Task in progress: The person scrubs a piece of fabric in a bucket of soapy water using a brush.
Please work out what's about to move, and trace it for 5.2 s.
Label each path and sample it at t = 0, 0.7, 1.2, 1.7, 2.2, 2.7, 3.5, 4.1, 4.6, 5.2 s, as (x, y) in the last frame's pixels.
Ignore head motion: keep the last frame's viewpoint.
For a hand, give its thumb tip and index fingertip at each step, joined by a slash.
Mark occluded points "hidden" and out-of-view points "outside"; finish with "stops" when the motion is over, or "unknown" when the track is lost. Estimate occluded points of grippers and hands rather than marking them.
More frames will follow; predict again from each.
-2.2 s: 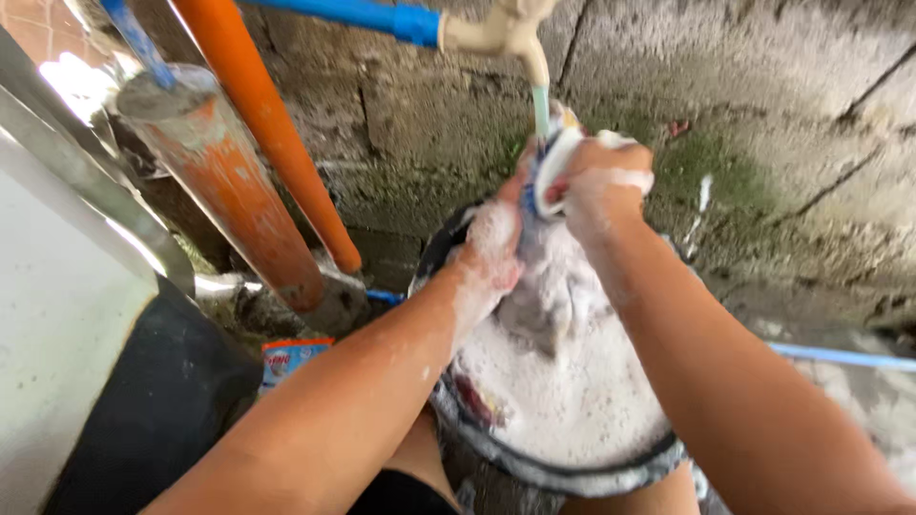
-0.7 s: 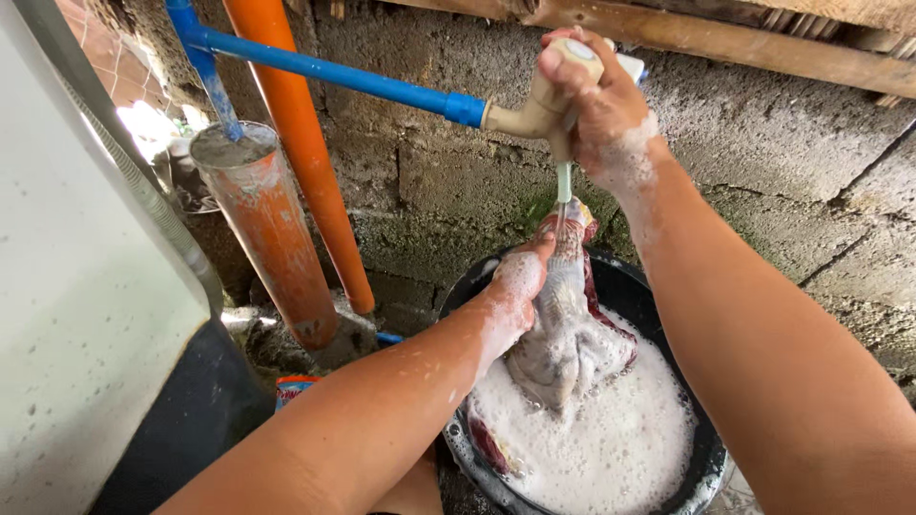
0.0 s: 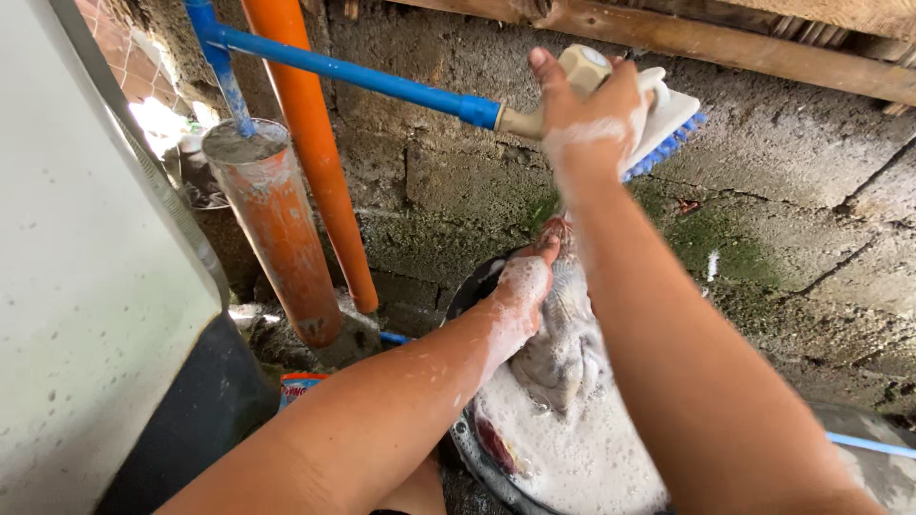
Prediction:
patterned fabric with maroon trim: (561, 336) (565, 298) (570, 334) (579, 329) (576, 303) (619, 302) (581, 315) (581, 339) (550, 355) (535, 364)
white scrub brush with blue bristles: (658, 126) (629, 341) (561, 262) (600, 242) (623, 299) (666, 222) (639, 357) (623, 326) (604, 291) (565, 291)
beige faucet knob: (584, 67) (583, 84) (582, 98) stops
left hand: (556, 237)/(556, 244) (567, 251)/(547, 233) (549, 244)/(576, 258) (569, 232)/(591, 246) (553, 209)/(577, 215) (612, 264)/(588, 212) (557, 308)/(561, 293) (561, 390)/(578, 346) (606, 254)/(622, 253) (570, 249)/(587, 258)
right hand: (528, 51)/(606, 54) (646, 309)/(670, 322) (612, 225)/(617, 229) (631, 239)/(624, 245) (609, 329)/(612, 301) (654, 298)/(658, 244) (632, 348)/(685, 343) (589, 369)/(628, 360) (603, 276)/(633, 254) (593, 251)/(605, 246)

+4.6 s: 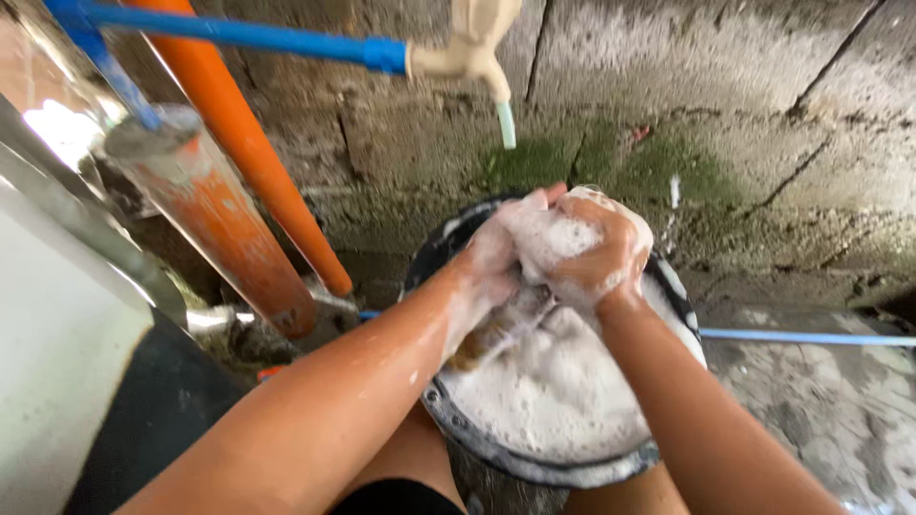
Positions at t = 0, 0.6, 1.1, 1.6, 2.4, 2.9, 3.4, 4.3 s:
patterned fabric with maroon trim: (508, 315) (493, 326) (487, 315) (485, 334) (445, 338) (417, 286) (438, 273) (443, 298)
white scrub brush with blue bristles: (551, 243) (517, 250) (554, 254) (491, 259) (437, 230) (447, 267) (483, 260) (462, 227)
left hand: (550, 205)/(567, 203) (512, 206)/(530, 213) (538, 246)/(543, 260) (500, 186)/(523, 201) (420, 207)/(430, 235) (365, 195)/(391, 206) (377, 179)/(400, 203) (409, 171)/(426, 212)
right hand: (546, 228)/(575, 201) (537, 205)/(550, 198) (570, 196)/(582, 225) (526, 220)/(536, 207) (479, 210)/(475, 225) (463, 227)/(472, 224) (494, 229)/(506, 225) (479, 206)/(480, 205)

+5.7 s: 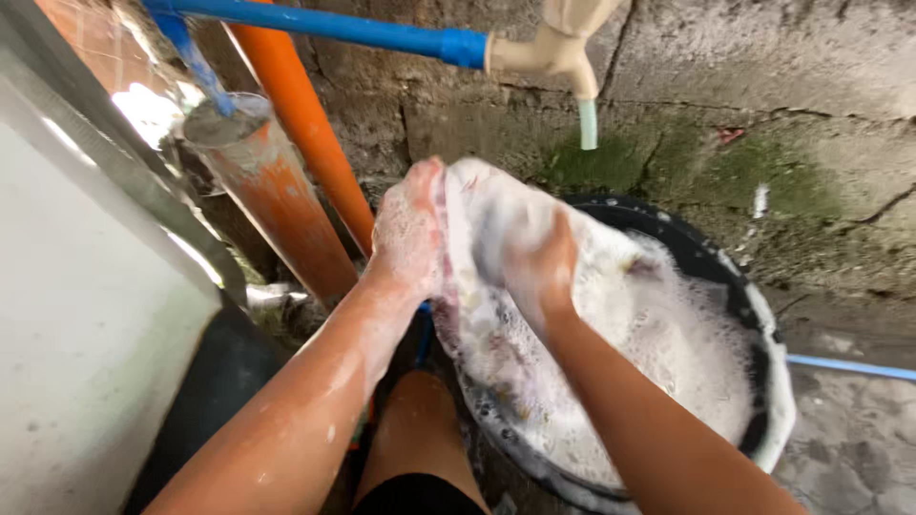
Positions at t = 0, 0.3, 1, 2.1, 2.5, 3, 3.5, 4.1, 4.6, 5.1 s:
patterned fabric with maroon trim: (484, 293) (495, 272) (496, 253) (502, 230) (516, 255) (516, 266) (610, 233) (564, 306) (539, 330) (524, 303)
white scrub brush with blue bristles: (501, 240) (524, 223) (547, 266) (552, 276) (591, 271) (637, 269) (769, 287) (628, 308) (573, 281) (583, 281)
left hand: (440, 172)/(481, 184) (411, 157)/(439, 174) (422, 148)/(453, 162) (456, 176)/(479, 174) (449, 173)/(469, 169) (472, 221)/(467, 223) (521, 217)/(525, 212) (588, 283)/(519, 262) (542, 242)/(559, 240) (491, 238)/(516, 246)
right hand: (516, 214)/(527, 214) (557, 205)/(563, 208) (550, 237)/(564, 237) (561, 256)/(567, 260) (596, 232)/(598, 227) (663, 253)/(637, 247) (790, 224)/(768, 239) (647, 281)/(680, 271) (597, 262)/(607, 249) (565, 286)/(615, 249)

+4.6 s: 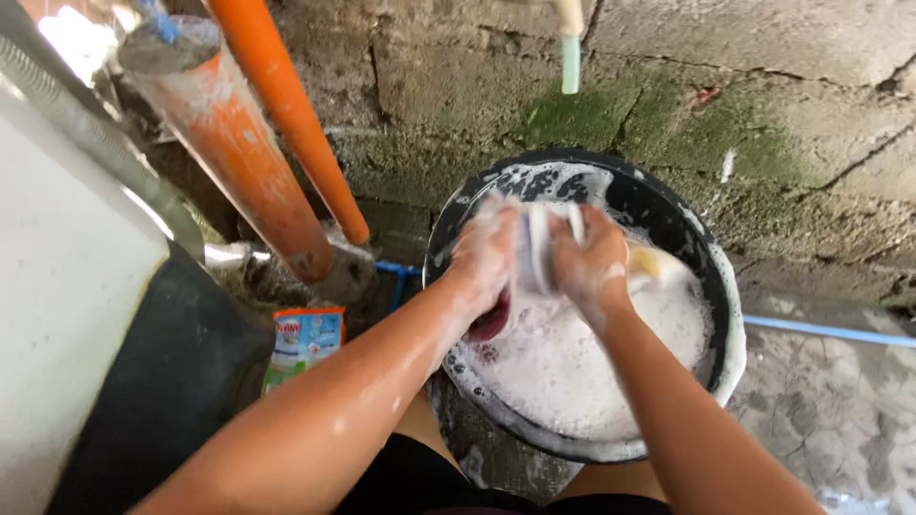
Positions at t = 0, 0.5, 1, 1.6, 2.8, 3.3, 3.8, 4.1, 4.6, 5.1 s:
patterned fabric with maroon trim: (508, 298) (493, 270) (488, 272) (511, 271) (598, 189) (558, 239) (520, 276) (503, 311) (470, 297) (479, 249)
white scrub brush with blue bristles: (541, 246) (551, 247) (550, 240) (620, 229) (749, 148) (683, 201) (583, 245) (507, 247) (492, 246) (559, 278)
left hand: (510, 207)/(526, 205) (456, 204)/(482, 212) (437, 217)/(462, 225) (463, 210)/(465, 217) (541, 115)/(539, 97) (530, 229)/(537, 216) (493, 249)/(510, 235) (478, 238)/(493, 230) (429, 219)/(449, 213) (427, 177)/(474, 167)
right hand: (565, 226)/(574, 213) (533, 252)/(582, 214) (543, 228)/(563, 199) (615, 209)/(645, 190) (777, 123)/(735, 125) (630, 211)/(678, 193) (551, 235)/(608, 207) (510, 228)/(537, 225) (489, 221)/(534, 207) (569, 238)/(549, 232)

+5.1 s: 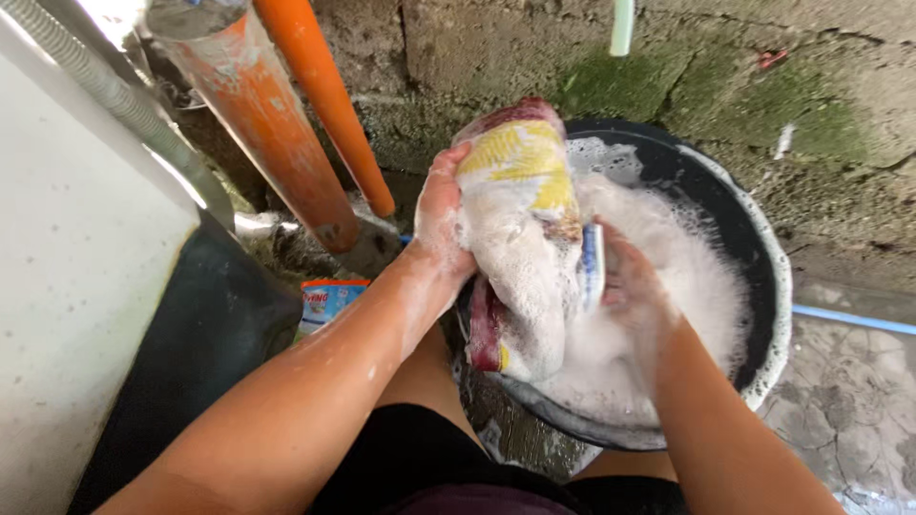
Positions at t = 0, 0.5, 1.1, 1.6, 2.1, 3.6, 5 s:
patterned fabric with maroon trim: (518, 229) (643, 216) (591, 261) (538, 287) (512, 266) (600, 219) (615, 246)
white scrub brush with blue bristles: (593, 266) (808, 185) (654, 230) (633, 231) (635, 269) (689, 223) (488, 246)
left hand: (471, 149)/(520, 141) (560, 217)/(527, 184) (559, 223)/(555, 233) (470, 201)/(497, 239) (425, 195)/(456, 211) (603, 121)/(628, 133) (449, 180)/(469, 168)
right hand: (608, 226)/(586, 218) (859, 113)/(840, 125) (643, 173)/(647, 191) (631, 187)/(681, 172) (615, 212)/(649, 182) (657, 260)/(647, 248) (491, 221)/(508, 235)

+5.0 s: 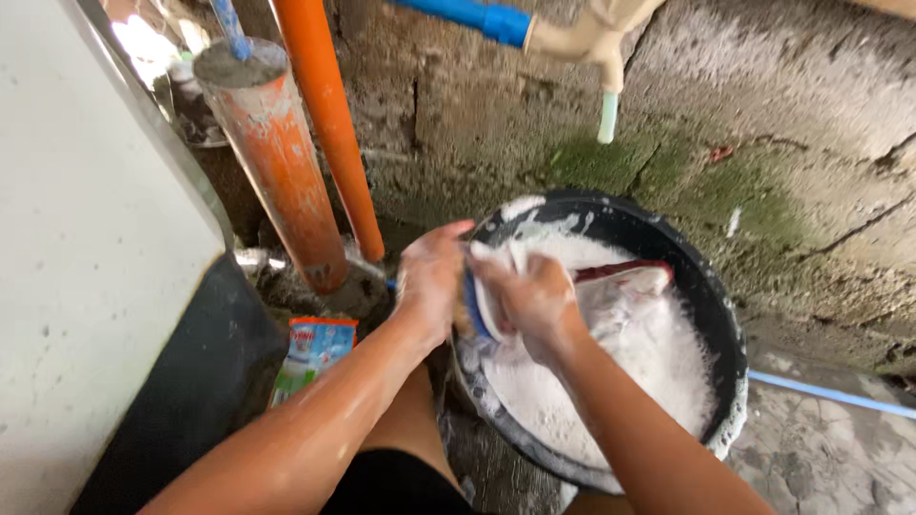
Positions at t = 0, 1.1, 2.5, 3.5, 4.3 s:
patterned fabric with maroon trim: (601, 300) (472, 294) (632, 302) (593, 338) (612, 330)
white scrub brush with blue bristles: (487, 298) (582, 296) (766, 367) hidden (647, 237)
left hand: (456, 238)/(474, 229) (434, 197)/(443, 205) (572, 226)/(581, 201) (531, 309)/(499, 275) (608, 227)/(636, 249)
right hand: (491, 275)/(504, 288) (573, 279)/(594, 287) (744, 344)/(728, 342) (629, 324)/(630, 314) (643, 224)/(642, 221)

